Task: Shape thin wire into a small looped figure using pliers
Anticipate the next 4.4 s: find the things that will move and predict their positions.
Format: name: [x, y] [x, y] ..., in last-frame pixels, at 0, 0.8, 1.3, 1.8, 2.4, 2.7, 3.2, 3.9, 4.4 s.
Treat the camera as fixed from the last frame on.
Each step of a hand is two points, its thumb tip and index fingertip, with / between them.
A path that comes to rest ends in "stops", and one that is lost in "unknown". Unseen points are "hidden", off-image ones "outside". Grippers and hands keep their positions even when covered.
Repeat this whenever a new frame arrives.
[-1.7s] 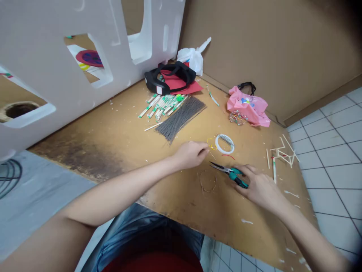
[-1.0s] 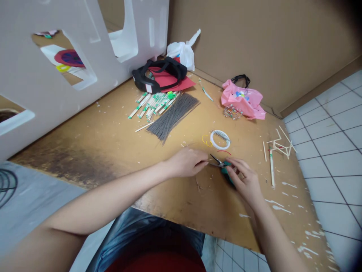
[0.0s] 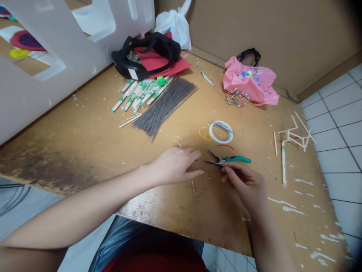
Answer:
thin looped wire figure: [200, 184] [200, 184] [205, 168] [209, 165] [205, 169] [205, 171] [204, 171] [205, 178] [205, 179]
short thin wire piece: [217, 168] [213, 167] [211, 164] [214, 164] [216, 164] [218, 165] [217, 163] [210, 171] [209, 174]
left hand: [203, 173]/[194, 165] [191, 169]/[187, 167] [197, 164]/[196, 167] [206, 161]/[204, 160] [203, 155]/[199, 164] [203, 155]/[199, 165] [202, 148]/[200, 156] [206, 162]/[201, 172] [207, 163]/[202, 173]
right hand: [226, 168]/[222, 166] [220, 170]/[219, 171] [222, 170]/[221, 172] [225, 169]/[221, 170] [228, 167]/[226, 169] [230, 168]/[227, 168] [229, 167]/[227, 168] [218, 176]/[213, 176] [218, 179]/[213, 178]

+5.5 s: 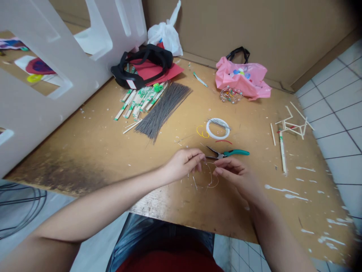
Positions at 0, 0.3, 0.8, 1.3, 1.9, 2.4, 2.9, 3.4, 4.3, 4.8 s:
thin looped wire figure: [206, 174] [206, 174] [206, 173] [205, 173] [206, 177] [206, 176] [206, 164] [211, 160] [213, 166] [213, 161]
left hand: [205, 156]/[203, 165] [205, 157]/[202, 168] [205, 157]/[204, 167] [206, 157]/[205, 166] [209, 166]/[210, 163] [208, 160]/[207, 163] [205, 152]/[203, 154] [207, 156]/[208, 158] [209, 167]/[210, 171] [207, 163]/[208, 167]
right hand: [216, 170]/[214, 165] [216, 169]/[214, 164] [216, 170]/[212, 162] [215, 172]/[209, 161] [215, 170]/[210, 162] [220, 164]/[216, 154] [212, 167]/[207, 167] [219, 161]/[215, 163] [215, 162]/[214, 171] [217, 161]/[213, 165]

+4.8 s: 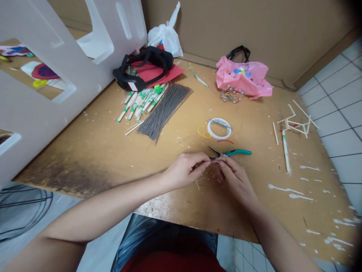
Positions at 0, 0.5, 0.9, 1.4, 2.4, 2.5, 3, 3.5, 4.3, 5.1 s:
thin looped wire figure: [215, 162] [212, 162] [212, 165] [213, 165] [218, 154] [215, 152] [214, 152] [212, 151] [216, 151] [215, 150]
left hand: [209, 164]/[209, 167] [208, 155]/[206, 158] [207, 156]/[205, 157] [206, 152]/[205, 148] [209, 153]/[203, 154] [210, 154]/[204, 156] [210, 157]/[203, 156] [209, 153]/[202, 154] [209, 156]/[201, 155] [208, 151]/[201, 149]
right hand: [219, 161]/[214, 165] [222, 158]/[219, 161] [222, 158]/[219, 161] [223, 156]/[222, 160] [220, 160]/[217, 155] [220, 160]/[216, 159] [220, 162]/[217, 164] [220, 160]/[215, 157] [223, 158]/[220, 161] [221, 162]/[219, 166]

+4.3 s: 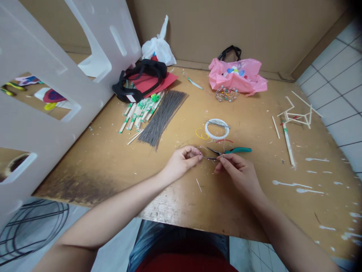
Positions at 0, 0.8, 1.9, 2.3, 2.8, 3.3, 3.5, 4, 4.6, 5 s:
thin looped wire figure: [213, 152] [212, 150] [211, 151] [216, 154] [219, 157] [217, 158] [216, 158] [217, 159] [215, 153] [215, 156]
left hand: [206, 157]/[199, 156] [204, 152]/[198, 151] [210, 159]/[202, 158] [213, 168]/[207, 163] [214, 168]/[207, 164] [212, 164]/[205, 161] [209, 160]/[203, 159] [214, 169]/[207, 169] [211, 166]/[205, 163] [211, 164]/[208, 164]
right hand: [220, 158]/[218, 161] [219, 162]/[218, 166] [219, 163]/[216, 163] [217, 161]/[215, 162] [213, 166]/[213, 166] [216, 163]/[215, 165] [217, 163]/[216, 166] [215, 166]/[215, 168] [218, 166]/[216, 168] [224, 162]/[219, 165]

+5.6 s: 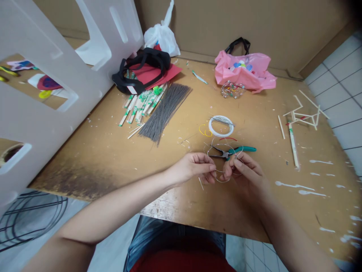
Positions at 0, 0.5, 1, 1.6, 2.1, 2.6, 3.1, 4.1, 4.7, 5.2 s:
thin looped wire figure: [222, 160] [225, 160] [218, 159] [210, 154] [212, 155] [212, 156] [211, 156] [212, 153] [213, 153] [215, 161]
left hand: [219, 167]/[214, 169] [209, 155]/[202, 158] [209, 169]/[207, 172] [212, 168]/[213, 165] [210, 168]/[210, 170] [210, 170]/[210, 171] [211, 169]/[210, 171] [212, 166]/[211, 170] [212, 164]/[212, 169] [211, 156]/[208, 153]
right hand: [235, 161]/[233, 165] [237, 157]/[236, 161] [230, 158]/[229, 164] [220, 164]/[220, 163] [225, 160]/[225, 160] [224, 161]/[224, 161] [224, 160]/[224, 161] [222, 161]/[223, 161] [221, 161]/[218, 159] [218, 167]/[216, 170]

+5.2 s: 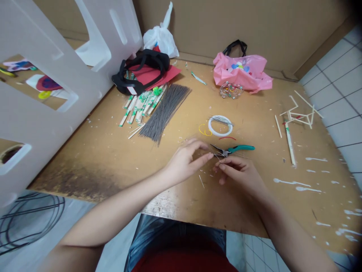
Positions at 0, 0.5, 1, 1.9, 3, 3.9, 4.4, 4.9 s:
thin looped wire figure: [215, 159] [213, 156] [212, 157] [211, 162] [215, 165] [213, 171] [213, 165] [224, 153]
left hand: [211, 154]/[208, 152] [209, 143]/[203, 156] [207, 142]/[203, 155] [214, 152]/[210, 159] [213, 162]/[214, 164] [212, 158]/[209, 164] [209, 153]/[205, 157] [213, 152]/[208, 150]
right hand: [218, 165]/[216, 167] [221, 164]/[218, 163] [218, 162]/[218, 161] [221, 163]/[216, 160] [218, 163]/[218, 169] [222, 159]/[221, 164] [223, 157]/[220, 156] [214, 164]/[212, 161]

